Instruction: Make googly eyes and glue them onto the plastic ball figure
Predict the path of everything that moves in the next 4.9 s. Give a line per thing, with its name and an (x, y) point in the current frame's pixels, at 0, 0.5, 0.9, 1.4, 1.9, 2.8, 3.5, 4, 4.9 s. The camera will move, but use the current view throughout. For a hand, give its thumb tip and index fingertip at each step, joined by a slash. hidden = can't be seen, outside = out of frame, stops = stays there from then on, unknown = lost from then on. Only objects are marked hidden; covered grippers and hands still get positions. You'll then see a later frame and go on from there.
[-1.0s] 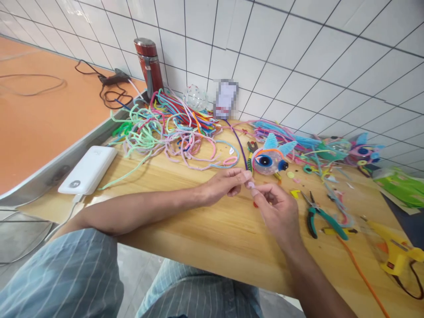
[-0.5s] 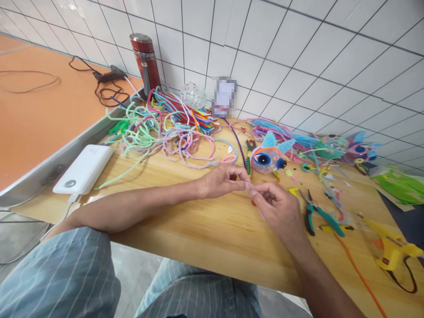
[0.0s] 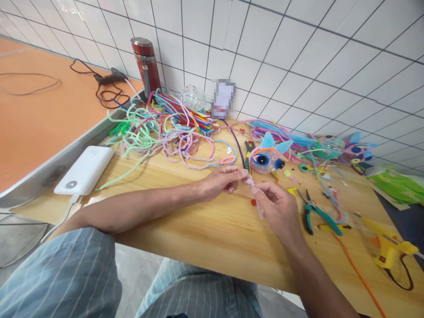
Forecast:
short pale pink pipe cleaner: (254, 193) (252, 192) (253, 197) (250, 193) (246, 188) (263, 174) (272, 183) (272, 184) (272, 188)
left hand: (252, 174)/(245, 183) (253, 188)/(246, 190) (252, 174)/(244, 185) (250, 191)/(245, 192) (254, 175)/(245, 182) (270, 172)/(260, 176) (271, 174)/(264, 177) (284, 168)/(269, 176) (280, 172)/(265, 177)
right hand: (252, 187)/(251, 195) (250, 192)/(252, 200) (248, 187)/(249, 195) (250, 193)/(252, 200) (245, 184)/(247, 194) (267, 177)/(268, 186) (270, 180)/(271, 190) stops

